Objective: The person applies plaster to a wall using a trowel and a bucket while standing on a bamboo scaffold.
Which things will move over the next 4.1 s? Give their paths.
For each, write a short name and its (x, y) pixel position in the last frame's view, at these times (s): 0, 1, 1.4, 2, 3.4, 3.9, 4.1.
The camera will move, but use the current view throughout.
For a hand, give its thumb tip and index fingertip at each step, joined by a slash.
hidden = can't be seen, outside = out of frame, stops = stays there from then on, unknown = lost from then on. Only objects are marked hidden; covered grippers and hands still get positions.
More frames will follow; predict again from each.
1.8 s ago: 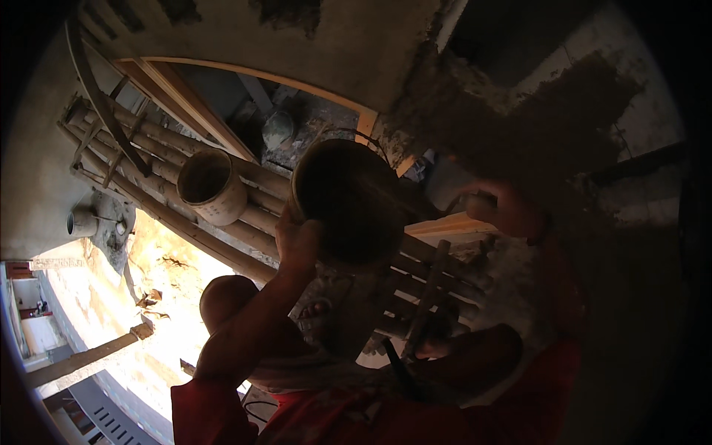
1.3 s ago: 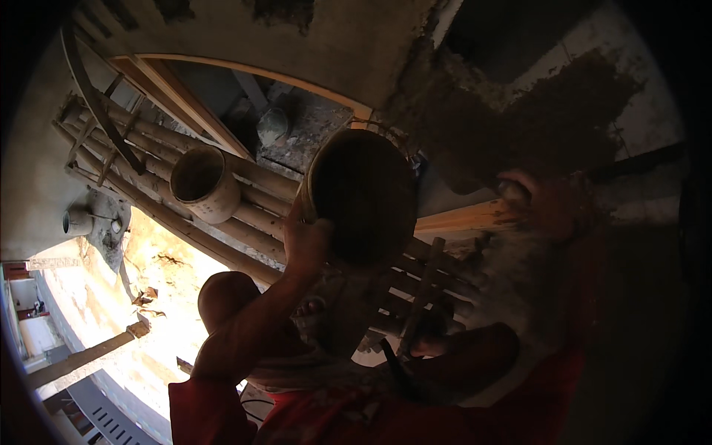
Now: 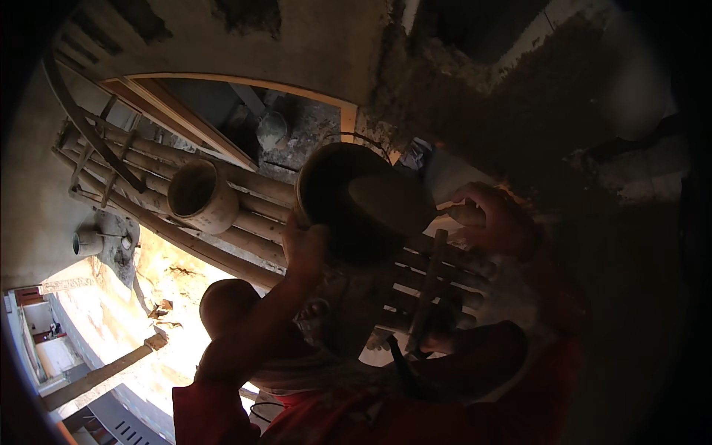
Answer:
mortar-coated plastic bucket with wire handle: (347, 205) (375, 211) (383, 206) (364, 206) (382, 174) (379, 179) (374, 177)
wooden-handled plastering trowel: (414, 206) (430, 195) (409, 227) (439, 207) (378, 196) (404, 167) (412, 212)
left hand: (325, 230)/(312, 204) (349, 237)/(338, 202) (361, 245)/(350, 199) (339, 232)/(327, 200) (349, 224)/(332, 185) (346, 218)/(334, 182) (349, 212)/(328, 178)
right hand: (460, 231)/(457, 203) (443, 216)/(436, 201) (420, 239)/(414, 225) (493, 234)/(489, 202) (376, 234)/(375, 195) (424, 206)/(410, 177) (440, 240)/(418, 218)

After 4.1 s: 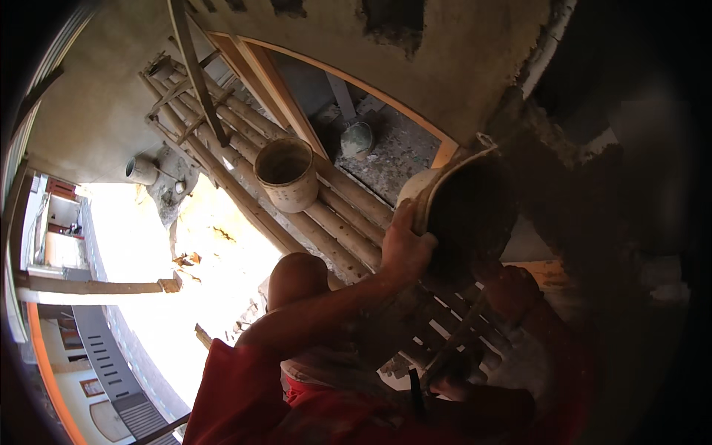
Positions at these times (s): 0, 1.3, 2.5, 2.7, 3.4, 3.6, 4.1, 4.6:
mortar-coated plastic bucket with wire handle: (459, 214) (458, 219) (463, 218) (465, 223) (466, 237) (463, 237) (470, 241) (473, 240)
wooden-handled plastering trowel: (476, 256) (502, 259) (464, 257) (471, 241) (654, 227) (637, 255) (520, 241) (468, 272)
left hand: (430, 237)/(419, 201) (427, 245)/(414, 203) (422, 251)/(420, 202) (425, 246)/(422, 209) (426, 250)/(428, 215) (424, 251)/(425, 215) (437, 261)/(440, 220) (442, 276)/(450, 227)
right hand: (492, 288)/(480, 263) (499, 300)/(507, 275) (465, 278)/(466, 261) (494, 284)/(499, 261) (654, 259)/(659, 234) (636, 291)/(643, 265) (518, 277)/(515, 248) (473, 288)/(474, 266)

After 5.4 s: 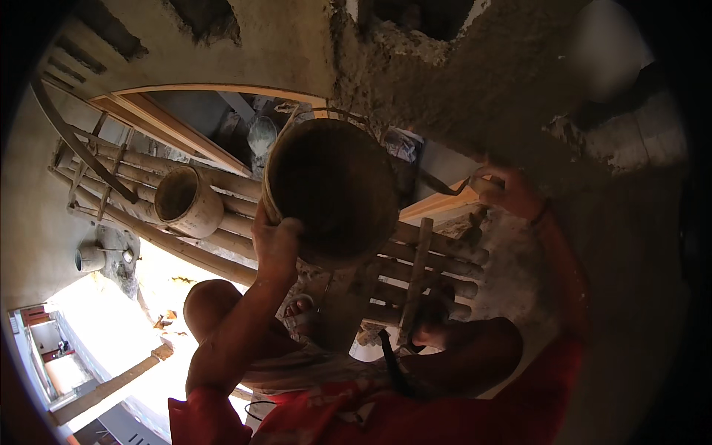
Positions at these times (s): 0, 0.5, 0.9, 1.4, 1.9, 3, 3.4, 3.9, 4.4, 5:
mortar-coated plastic bucket with wire handle: (330, 192) (309, 178) (251, 195) (277, 203) (292, 203) (271, 192) (270, 193) (267, 180) (261, 180) (256, 153)
wooden-handled plastering trowel: (445, 185) (443, 176) (361, 144) (432, 159) (489, 169) (474, 171) (447, 182) (441, 133) (444, 92) (280, 179)
left hand: (298, 224)/(286, 192) (272, 223)/(262, 189) (216, 248)/(199, 216) (234, 251)/(222, 215) (245, 250)/(237, 214) (224, 246)/(217, 212) (226, 246)/(217, 207) (226, 230)/(216, 189) (233, 224)/(217, 184) (237, 214)/(213, 176)
right hand: (488, 196)/(481, 171) (470, 212)/(471, 195) (376, 175)/(378, 162) (452, 186)/(455, 171) (509, 203)/(511, 183) (499, 199)/(501, 182) (469, 213)/(470, 197) (472, 155)/(465, 135) (476, 134)/(471, 99) (312, 221)/(287, 191)

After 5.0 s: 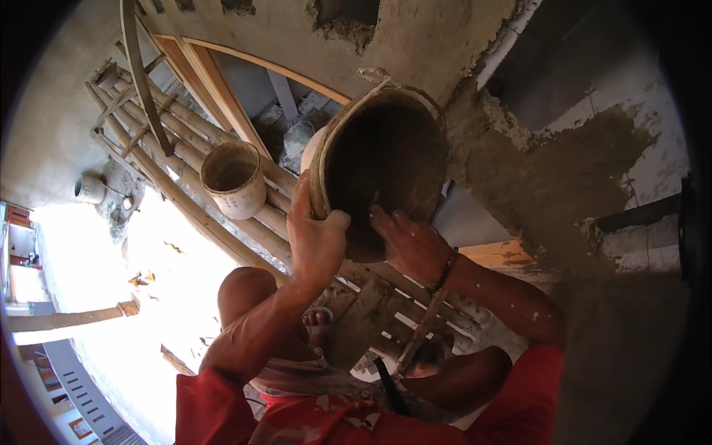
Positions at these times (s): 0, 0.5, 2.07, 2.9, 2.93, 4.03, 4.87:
mortar-coated plastic bucket with wire handle: (378, 169) (392, 185) (428, 218) (426, 258) (424, 258) (443, 226) (441, 214)
wooden-handled plastering trowel: (376, 198) (402, 184) (415, 237) (613, 241) (629, 257) (432, 253) (475, 209)
left hand: (339, 216)/(322, 170) (351, 223)/(337, 178) (385, 242)/(381, 200) (393, 251)/(405, 226) (393, 250)/(404, 226) (405, 225)/(418, 188) (405, 222)/(420, 182)
right hand: (391, 246)/(379, 211) (406, 230)/(407, 201) (446, 267)/(440, 245) (623, 277)/(624, 259) (625, 282)/(626, 263) (459, 280)/(449, 257) (472, 243)/(470, 221)

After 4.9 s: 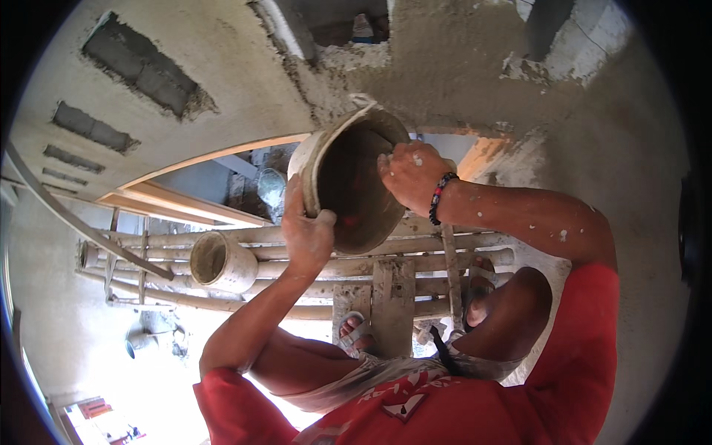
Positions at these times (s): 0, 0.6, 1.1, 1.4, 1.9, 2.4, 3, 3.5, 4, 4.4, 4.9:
mortar-coated plastic bucket with wire handle: (348, 181) (352, 187) (333, 183) (338, 191) (338, 192) (291, 265) (274, 318) (279, 358) (306, 359) (311, 352) (152, 393)
wooden-handled plastering trowel: (380, 150) (381, 208) (412, 195) (466, 203) (497, 188) (436, 217) (408, 235) (384, 250) hidden hidden hidden
left hand: (322, 213)/(310, 173) (328, 222)/(315, 171) (303, 212)/(296, 181) (305, 214)/(299, 186) (301, 208)/(296, 191) (285, 293)/(276, 281) (292, 343)/(285, 335) (304, 367)/(304, 370) (324, 365)/(328, 367) (324, 357)/(329, 359) (150, 402)/(157, 400)
right hand: (402, 181)/(387, 163) (399, 217)/(383, 200) (475, 212)/(457, 182) (530, 186)/(516, 163) (538, 204)/(535, 179) (476, 220)/(470, 205) (441, 203)/(425, 190) (401, 243)/(390, 229) (399, 262)/(389, 248) (397, 269)/(389, 255) (385, 274)/(376, 258)

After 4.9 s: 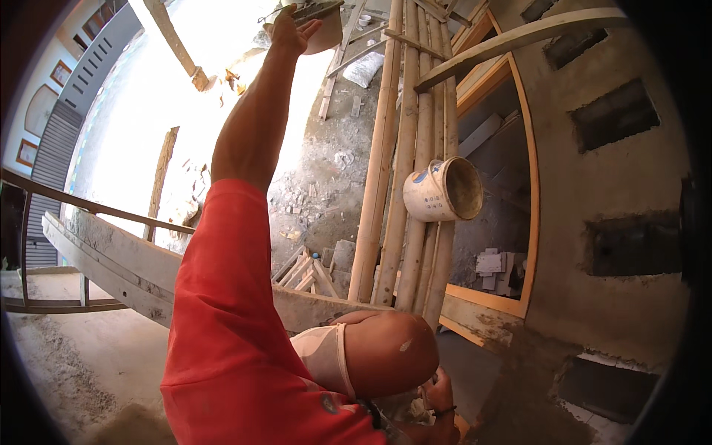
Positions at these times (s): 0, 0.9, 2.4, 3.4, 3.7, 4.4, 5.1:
mortar-coated plastic bucket with wire handle: (315, 27) (422, 118) hidden hidden hidden hidden hidden
wooden-handled plastering trowel: hidden (406, 352) (439, 387) (453, 346) (462, 335) (489, 335) (497, 350)
left hand: (294, 12)/(287, 20) (307, 268)/(308, 260) (301, 280)/(316, 278) (308, 279)/(313, 267) (309, 281)/(313, 271) stops
right hand: (419, 379)/(425, 365) (409, 385)/(419, 370) (419, 421)/(434, 413) (441, 361)/(444, 360) (450, 347)/(453, 347) (472, 351)/(479, 349) (482, 364)/(488, 361)

